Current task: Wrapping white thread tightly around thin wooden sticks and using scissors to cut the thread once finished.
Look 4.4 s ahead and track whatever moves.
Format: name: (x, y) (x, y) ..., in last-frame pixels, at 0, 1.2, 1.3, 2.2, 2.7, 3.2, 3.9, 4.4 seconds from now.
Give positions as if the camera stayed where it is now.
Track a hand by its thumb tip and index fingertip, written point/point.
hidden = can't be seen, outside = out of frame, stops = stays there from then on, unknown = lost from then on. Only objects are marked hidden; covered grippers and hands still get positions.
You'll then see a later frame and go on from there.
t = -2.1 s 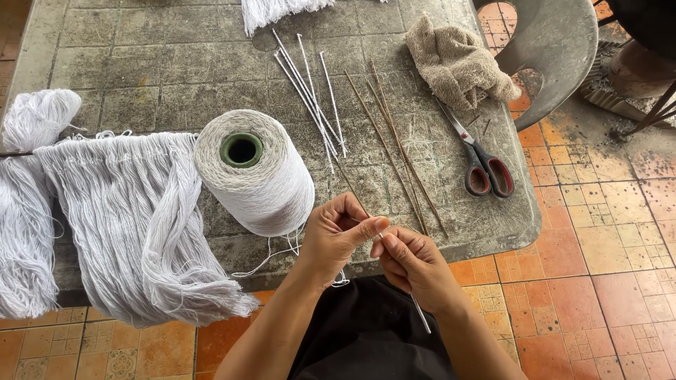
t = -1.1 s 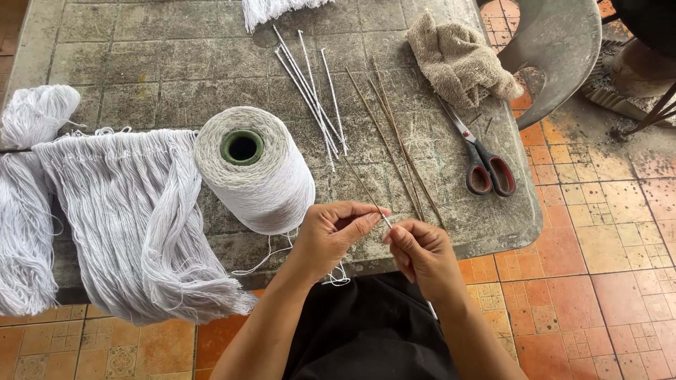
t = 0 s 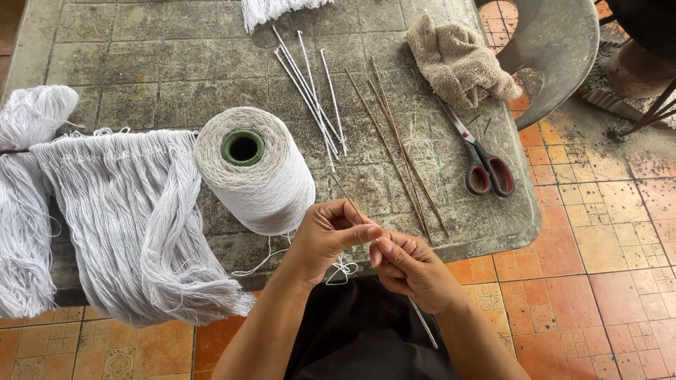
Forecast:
thin wooden stick wrapped in white thread: (384, 253) (471, 217) (454, 221) (528, 213) (503, 218) (484, 213) (460, 137) (462, 150)
loose strand of white thread: (342, 268) (383, 260) (377, 264) (450, 243) (441, 245) (421, 226) (412, 160) (422, 169)
left hand: (381, 235)/(362, 237) (389, 287)/(367, 193) (423, 278)/(396, 177) (439, 277)/(428, 280) (425, 276)/(415, 275) (403, 235)/(404, 248) (405, 188)/(401, 200) (412, 199)/(413, 207)
right hand: (383, 244)/(376, 264) (457, 225)/(450, 217) (425, 230)/(416, 223) (476, 207)/(463, 214) (458, 220)/(452, 230) (441, 230)/(438, 237) (417, 144)/(418, 153) (429, 155)/(432, 164)

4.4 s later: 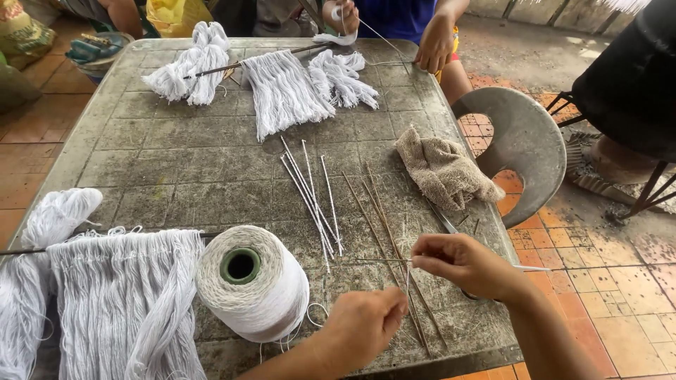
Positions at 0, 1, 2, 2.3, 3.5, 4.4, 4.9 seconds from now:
thin wooden stick wrapped in white thread: (444, 263) (464, 279) (461, 262) (462, 273) (463, 291) (463, 289) (471, 278)
loose strand of white thread: (408, 279) (422, 300) (415, 286) (399, 272) (399, 292) (397, 285) (400, 282)
left hand: (399, 309)/(401, 317) (422, 325)/(418, 339) (405, 307)/(397, 322) (376, 257)/(382, 266) (381, 278)/(386, 290) (370, 269)/(374, 284) (381, 277)/(391, 290)
right hand: (413, 266)/(417, 275) (423, 286)/(420, 296) (419, 269)/(423, 279) (419, 282)/(413, 296) (412, 320)/(423, 326) (417, 297)/(417, 313) (420, 290)/(405, 296)

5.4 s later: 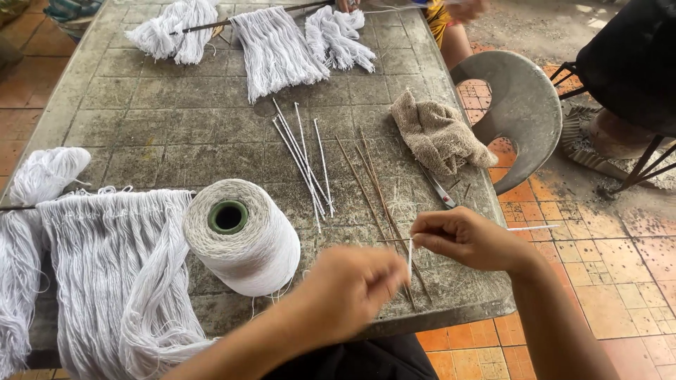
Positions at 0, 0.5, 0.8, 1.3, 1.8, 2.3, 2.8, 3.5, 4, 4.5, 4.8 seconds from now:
thin wooden stick wrapped in white thread: (459, 233) (467, 240) (474, 239) (483, 241) (486, 240) (486, 240) (485, 237) (489, 242) (465, 247) (475, 248) (472, 249)
loose strand of white thread: (410, 260) (406, 265) (404, 247) (409, 270) (406, 264) (398, 245) (398, 241) (399, 269) (385, 250) (393, 255) (385, 249)
left hand: (403, 279)/(397, 295) (401, 297)/(397, 305) (396, 252)/(390, 272) (406, 297)/(399, 305) (392, 271)/(384, 290) (383, 234)/(382, 251) (383, 234)/(378, 255) (381, 276)/(382, 291) (369, 239)/(372, 253) (381, 249)/(376, 275) (368, 232)/(370, 249)
right hand: (414, 243)/(419, 254) (412, 249)/(412, 257) (410, 248)/(413, 254) (416, 247)/(415, 260) (422, 254)/(412, 265) (413, 267)/(425, 273) (407, 257)/(410, 263) (411, 257)/(411, 273) (395, 262)/(397, 273) (405, 254)/(401, 267) (397, 261)/(398, 270)

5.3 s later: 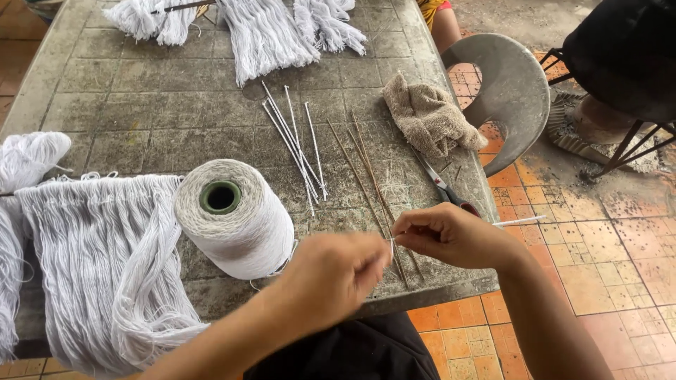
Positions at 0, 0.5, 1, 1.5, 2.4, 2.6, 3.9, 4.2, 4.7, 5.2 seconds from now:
thin wooden stick wrapped in white thread: (470, 227) (467, 226) (463, 223) (460, 225) (453, 234) (457, 232) (434, 255) (430, 249) (410, 283) (416, 285)
loose strand of white thread: (392, 249) (386, 253) (375, 249) (372, 244) (372, 236) (383, 229) (365, 221) (363, 222) (369, 235) (372, 223)
left hand: (382, 252)/(372, 275) (374, 272)/(371, 281) (362, 255)/(360, 265) (360, 244)/(359, 260) (363, 229)/(363, 241) (372, 227)/(377, 234) (363, 230)/(366, 224) (354, 224)/(359, 227) (358, 238)/(373, 251) (359, 229)/(372, 239)
right hand: (397, 239)/(407, 250) (399, 242)/(399, 251) (391, 252)/(386, 257) (385, 244)/(380, 251) (381, 249)/(380, 258) (386, 238)/(382, 239) (370, 218)/(370, 211) (368, 231)/(367, 225) (384, 224)/(372, 222) (390, 222)/(378, 225)

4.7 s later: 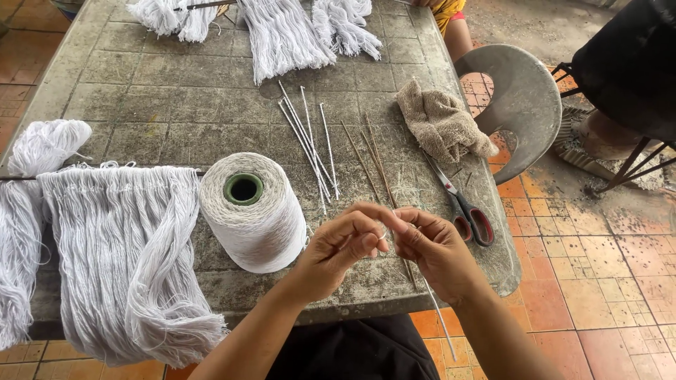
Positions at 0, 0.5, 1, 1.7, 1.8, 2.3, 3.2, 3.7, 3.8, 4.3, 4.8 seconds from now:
thin wooden stick wrapped in white thread: (425, 283) (429, 286) (444, 250) (554, 232) (546, 234) (539, 234) (468, 259) (460, 260) (461, 260) (476, 269) (476, 270)
scissors with black and red handles: (457, 199) (457, 199) (457, 199) (452, 213) (453, 218) (463, 248) (439, 278) (383, 263) (387, 266) stops
loose strand of white thread: (383, 234) (385, 223) (376, 266) (405, 228) (402, 229) (398, 227) (374, 229) (361, 231) stops
left hand: (379, 235)/(392, 249) (377, 227)/(389, 238) (400, 229)/(404, 235) (474, 259)/(465, 247) (457, 267)/(451, 227) (458, 295)/(448, 230) (449, 319)/(461, 288) (399, 297)/(403, 282) (379, 320)/(366, 238) (370, 313)/(370, 243) (370, 311)/(371, 245)
right hand: (398, 224)/(386, 222) (405, 222)/(392, 225) (424, 217)/(419, 219) (552, 206)/(547, 201) (545, 207)/(541, 204) (531, 213)/(529, 210) (457, 243)/(459, 242) (445, 247)/(447, 247) (444, 247)/(447, 246) (423, 251)/(428, 254) (422, 251)/(429, 257)

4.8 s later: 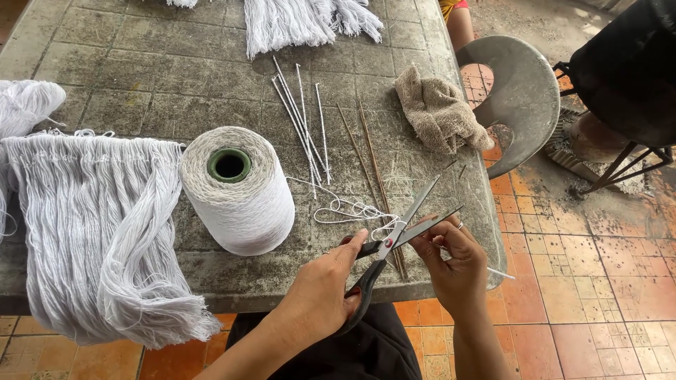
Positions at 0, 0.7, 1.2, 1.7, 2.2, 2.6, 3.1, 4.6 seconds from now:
thin wooden stick wrapped in white thread: (467, 260) (427, 245) (353, 142) (321, 160) stops
scissors with black and red handles: (381, 251) (322, 251) (315, 247) (331, 227) (461, 193) (462, 213) stops
loose strand of white thread: (352, 213) (352, 213) (352, 213) (352, 213) (364, 212) (380, 260) (349, 255) (351, 253)
left hand: (357, 296)/(363, 229) (339, 277)/(337, 275) (326, 283)/(328, 273) (346, 265)/(331, 240) (359, 243)/(356, 232) (374, 255)/(371, 256) (186, 295)/(194, 321) (354, 252)/(357, 234)
right hand: (415, 238)/(422, 244) (405, 217)/(403, 204) (336, 102)/(334, 103) (375, 134)/(343, 149) (447, 189)/(448, 191) (396, 271)/(402, 290) (538, 185)/(524, 199) (362, 250)/(365, 243)

